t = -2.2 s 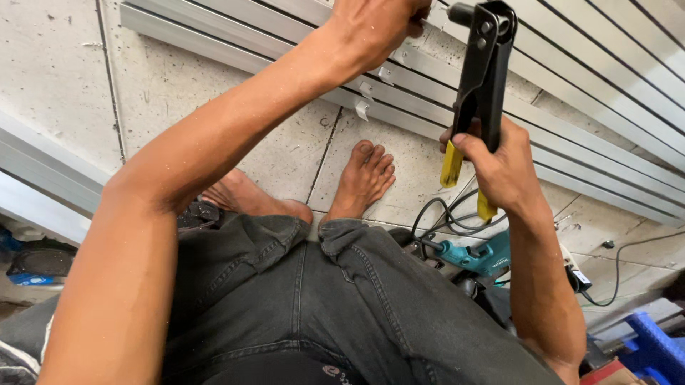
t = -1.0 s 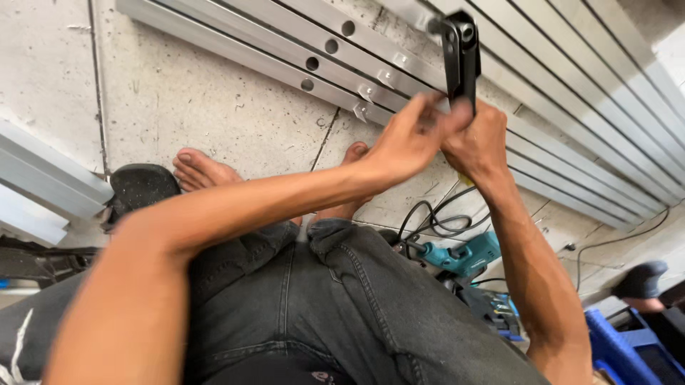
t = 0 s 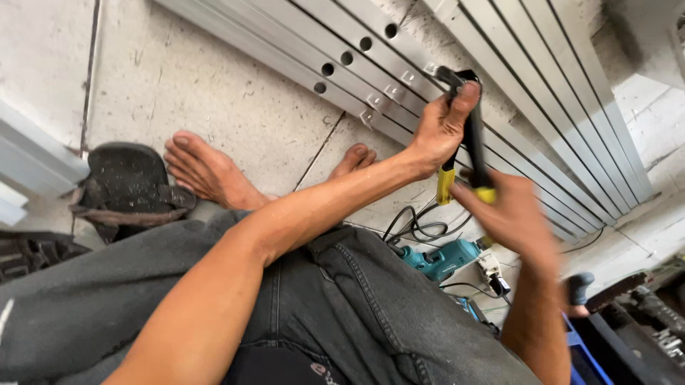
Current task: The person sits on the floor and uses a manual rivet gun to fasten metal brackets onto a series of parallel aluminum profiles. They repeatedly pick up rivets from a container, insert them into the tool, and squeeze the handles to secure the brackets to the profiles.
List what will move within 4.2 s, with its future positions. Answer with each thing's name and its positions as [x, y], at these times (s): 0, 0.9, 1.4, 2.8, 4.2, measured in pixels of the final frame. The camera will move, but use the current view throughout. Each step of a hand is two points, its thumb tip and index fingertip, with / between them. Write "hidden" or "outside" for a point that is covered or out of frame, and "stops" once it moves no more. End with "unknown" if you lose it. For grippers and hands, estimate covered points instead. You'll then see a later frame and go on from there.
black rivet gun with yellow handles: [464, 139] [454, 149] [491, 164] [360, 128] [579, 166]
left hand: [471, 79]/[471, 119] [473, 94]/[472, 128] [515, 151]/[510, 150] [400, 147]/[385, 124] [450, 13]/outside
right hand: [449, 185]/[459, 191] [424, 176]/[435, 184] [443, 179]/[441, 202] outside [544, 184]/[549, 142]

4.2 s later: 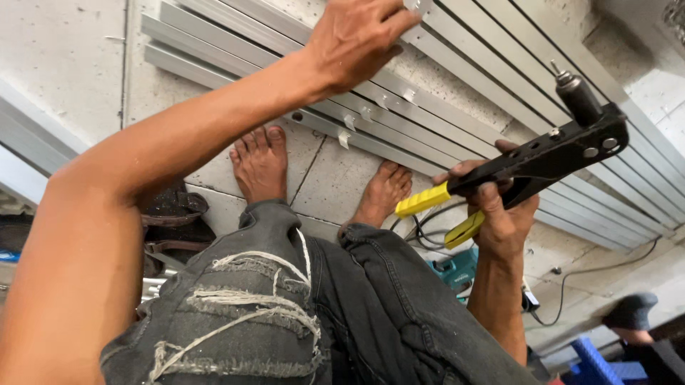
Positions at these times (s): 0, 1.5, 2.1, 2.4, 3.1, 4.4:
black rivet gun with yellow handles: [519, 171] [454, 97] [448, 105] [447, 112] [440, 120] [440, 121]
small metal angle bracket: [415, 13] hidden [417, 42] stops
silver blind rivet: [558, 71] [421, 30] hidden hidden hidden hidden
right hand: [482, 189]/[494, 148] [440, 106]/[457, 74] [418, 151]/[435, 165] [423, 162]/[439, 176] [403, 162]/[443, 139] [412, 155]/[415, 178]

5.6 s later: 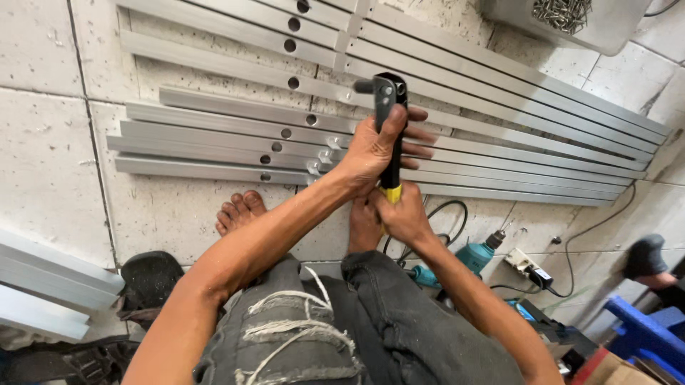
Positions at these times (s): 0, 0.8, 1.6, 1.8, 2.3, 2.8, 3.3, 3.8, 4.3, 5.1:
black rivet gun with yellow handles: [390, 148] [319, 207] [281, 231] [276, 233] [273, 240] [273, 240] [357, 199] [425, 138] [403, 120] [393, 110]
small metal angle bracket: hidden hidden hidden hidden hidden hidden hidden [334, 43] [330, 71] [344, 63]
silver blind rivet: hidden hidden [315, 202] [311, 202] [312, 206] [315, 206] [319, 167] [383, 71] [358, 65] hidden
left hand: [401, 105]/[424, 113] [345, 225]/[318, 213] [321, 231]/[288, 232] [319, 235]/[288, 235] [316, 240]/[287, 240] [318, 241]/[287, 241] [384, 212]/[364, 178] [317, 64]/[323, 58] [332, 60]/[338, 56] [322, 56]/[333, 53]
right hand: [366, 195]/[375, 203] outside [320, 203]/[310, 203] [316, 203]/[308, 203] [315, 211]/[306, 212] [319, 210]/[310, 209] [344, 225]/[338, 210] [405, 150]/[417, 137] [388, 126]/[399, 119] [380, 115]/[394, 107]

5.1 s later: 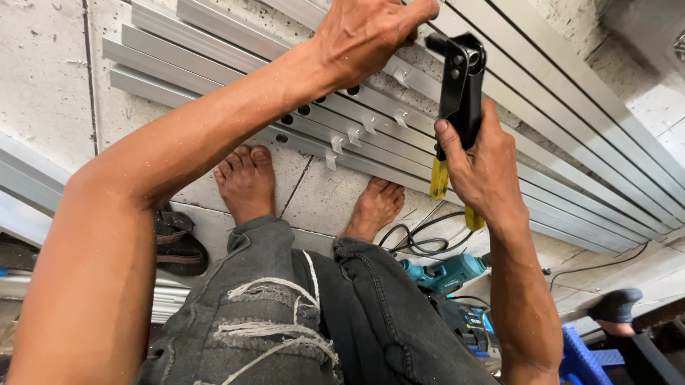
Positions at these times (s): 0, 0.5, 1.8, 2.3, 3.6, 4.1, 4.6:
black rivet gun with yellow handles: [458, 120] [460, 102] [464, 109] [467, 106] [518, 114] [346, 191] [307, 183]
small metal angle bracket: [421, 34] hidden [421, 50] stops
right hand: [442, 121]/[461, 115] [444, 112]/[468, 84] [446, 153]/[456, 172] [451, 151]/[463, 163] [613, 189]/[530, 192] unknown

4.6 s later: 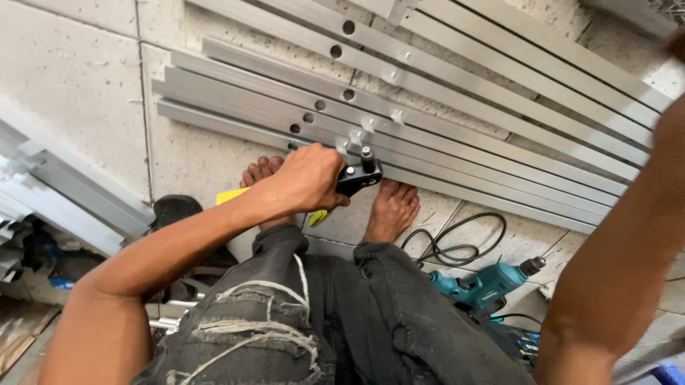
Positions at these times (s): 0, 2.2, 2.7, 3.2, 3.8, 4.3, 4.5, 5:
black rivet gun with yellow handles: [316, 188] [460, 90] [449, 85] [446, 81] [459, 91] [459, 90] [463, 87] [467, 87]
silver blind rivet: hidden [417, 12] [403, 15] hidden hidden hidden hidden hidden
left hand: [346, 202]/[329, 180] [389, 23]/[397, 25] unknown
right hand: [606, 43]/[605, 50] [439, 95]/[459, 84] [431, 90]/[451, 82] [433, 88]/[450, 55] [447, 140]/[465, 143] [431, 140]/[474, 119] [460, 136]/[473, 150] [451, 143]/[466, 151]

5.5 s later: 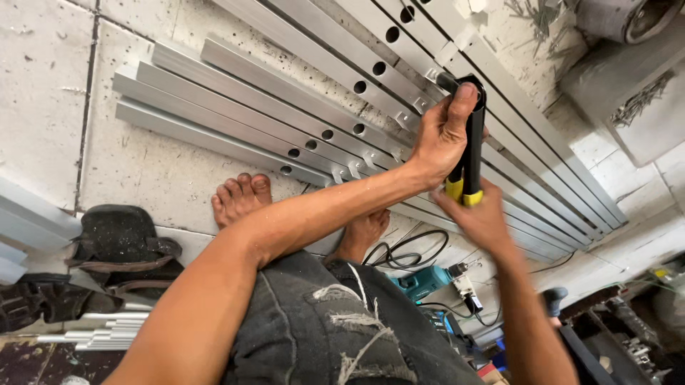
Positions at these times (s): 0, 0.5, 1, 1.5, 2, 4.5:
black rivet gun with yellow handles: [467, 148] [487, 157] [454, 207] [354, 214] [327, 218] [486, 142]
silver blind rivet: hidden hidden hidden hidden [673, 99] [460, 56]
left hand: [472, 86]/[477, 117] [535, 123]/[522, 133] [466, 240]/[461, 210] [358, 233]/[346, 214] [344, 237]/[330, 214] unknown
right hand: [435, 194]/[447, 187] [437, 182]/[440, 197] outside [649, 82]/[659, 71] [668, 89]/[673, 86] [472, 143]/[488, 122]

